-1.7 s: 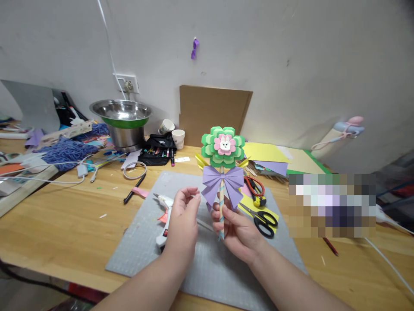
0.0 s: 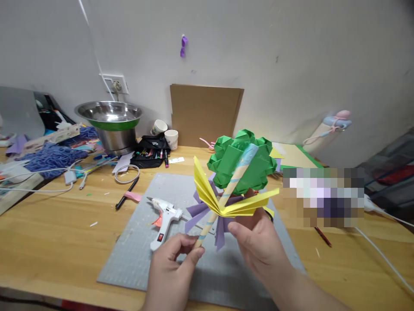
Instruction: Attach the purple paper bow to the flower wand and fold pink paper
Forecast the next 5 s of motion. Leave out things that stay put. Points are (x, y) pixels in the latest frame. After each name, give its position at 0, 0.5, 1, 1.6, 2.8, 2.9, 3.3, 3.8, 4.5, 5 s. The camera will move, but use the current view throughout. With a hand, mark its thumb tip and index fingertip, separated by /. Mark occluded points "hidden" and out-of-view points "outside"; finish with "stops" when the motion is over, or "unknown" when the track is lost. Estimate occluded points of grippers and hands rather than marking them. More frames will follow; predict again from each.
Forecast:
paper flower wand with purple bow: (227, 194) (230, 194) (206, 176) (196, 171) (172, 190) (168, 191) (169, 186) (187, 182) (197, 179) (195, 179)
left hand: (202, 247)/(200, 251) (209, 248)/(207, 252) (206, 234)/(203, 234) (208, 223)/(212, 228) (173, 194)/(155, 181) (164, 189)/(160, 181) (176, 207)/(171, 200) (185, 210)/(188, 193) (199, 213)/(171, 179) (200, 208)/(170, 179)
right hand: (230, 220)/(235, 189) (227, 214)/(235, 187) (230, 195)/(217, 197) (205, 219)/(205, 237) (195, 248)/(197, 259) (195, 247)/(193, 256) (195, 238)/(188, 233) (200, 228)/(200, 223) (206, 233)/(211, 233) (205, 234)/(204, 230)

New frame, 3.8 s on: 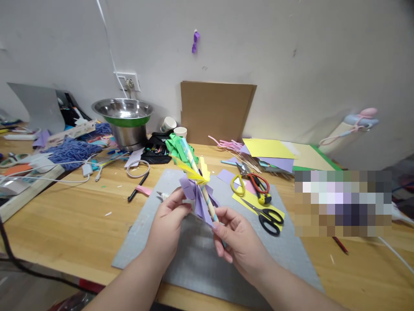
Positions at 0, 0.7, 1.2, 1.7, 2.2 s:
paper flower wand with purple bow: (197, 177) (208, 174) (206, 175) (208, 177) (207, 179)
left hand: (194, 204)/(199, 188) (210, 208)/(183, 174) (212, 203)/(182, 174) (217, 204)/(184, 175) (214, 205)/(179, 180)
right hand: (210, 223)/(209, 218) (216, 228)/(220, 229) (215, 229)/(214, 225) (218, 231)/(207, 244) (214, 230)/(208, 255)

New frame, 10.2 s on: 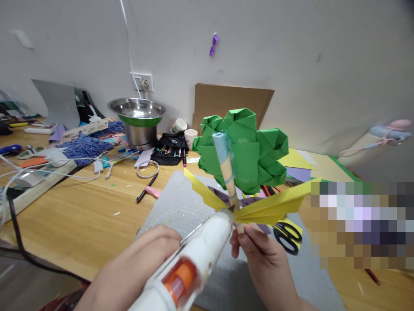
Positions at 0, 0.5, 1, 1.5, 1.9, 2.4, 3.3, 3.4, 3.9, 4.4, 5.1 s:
paper flower wand with purple bow: (230, 182) (233, 181) (229, 181) (238, 185) (242, 183) (238, 177) (233, 179) (234, 179) (236, 180) (234, 183) (232, 178)
white hot glue gun: hidden hidden (165, 194) (182, 191) stops
right hand: (240, 237)/(237, 239) (241, 227)/(229, 229) (252, 237)/(238, 236) (256, 238)/(256, 252) (258, 236)/(259, 250) (258, 220)/(246, 230) (248, 221)/(237, 235) (248, 221)/(237, 236) (250, 219)/(239, 234) (252, 229)/(238, 241) (246, 214)/(235, 222)

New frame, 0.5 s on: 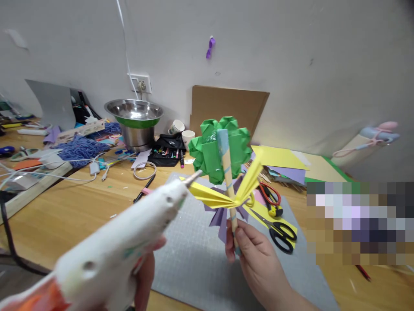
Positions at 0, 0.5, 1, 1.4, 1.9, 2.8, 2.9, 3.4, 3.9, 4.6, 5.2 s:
paper flower wand with purple bow: (229, 182) (225, 182) (235, 186) (238, 184) (234, 179) (229, 180) (230, 180) (232, 181) (230, 184) (229, 179) (241, 177)
white hot glue gun: hidden (162, 196) (179, 193) stops
right hand: (236, 227)/(225, 230) (246, 237)/(233, 237) (250, 239)/(251, 252) (252, 236)/(254, 250) (253, 221)/(242, 231) (243, 222)/(232, 236) (243, 222)/(233, 237) (245, 220)/(234, 235) (247, 230)/(233, 242) (242, 215)/(231, 223) (250, 224)/(239, 226)

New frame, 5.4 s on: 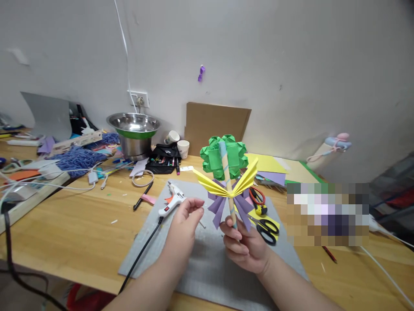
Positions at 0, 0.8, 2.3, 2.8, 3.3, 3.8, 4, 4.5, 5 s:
paper flower wand with purple bow: (228, 182) (234, 188) (230, 225) stops
black-handled scissors: (263, 228) hidden (264, 221) (282, 222) (285, 224) (287, 226) (291, 231) (297, 241) (304, 250)
red and yellow handled scissors: (256, 196) (256, 196) (256, 196) (256, 196) (243, 185) (244, 170) (215, 163) (211, 165) (211, 165)
left hand: (200, 207)/(202, 204) (185, 205)/(189, 204) (167, 218)/(162, 205) (151, 211)/(152, 203) (176, 234)/(177, 217) unknown
right hand: (237, 218)/(229, 225) (245, 213)/(240, 222) (267, 226)/(263, 220) (283, 224)/(282, 223) (241, 194)/(248, 189) (245, 173)/(246, 172) (217, 162)/(217, 158) unknown

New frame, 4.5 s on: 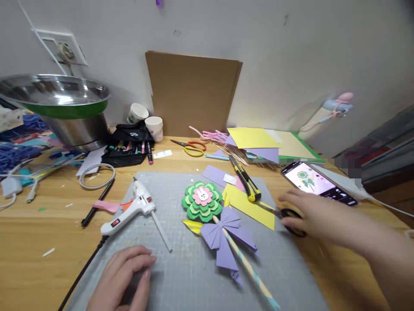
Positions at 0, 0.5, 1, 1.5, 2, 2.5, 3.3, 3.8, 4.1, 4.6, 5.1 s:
paper flower wand with purple bow: (218, 225) (218, 225) (218, 225) (218, 225) (220, 224) (221, 231) (220, 228) (217, 235) (216, 236) (217, 236) (230, 238)
black-handled scissors: (297, 232) (303, 241) (200, 156) (207, 154) stops
yellow and black utility knife: (246, 181) (246, 181) (248, 177) (251, 173) (268, 184) stops

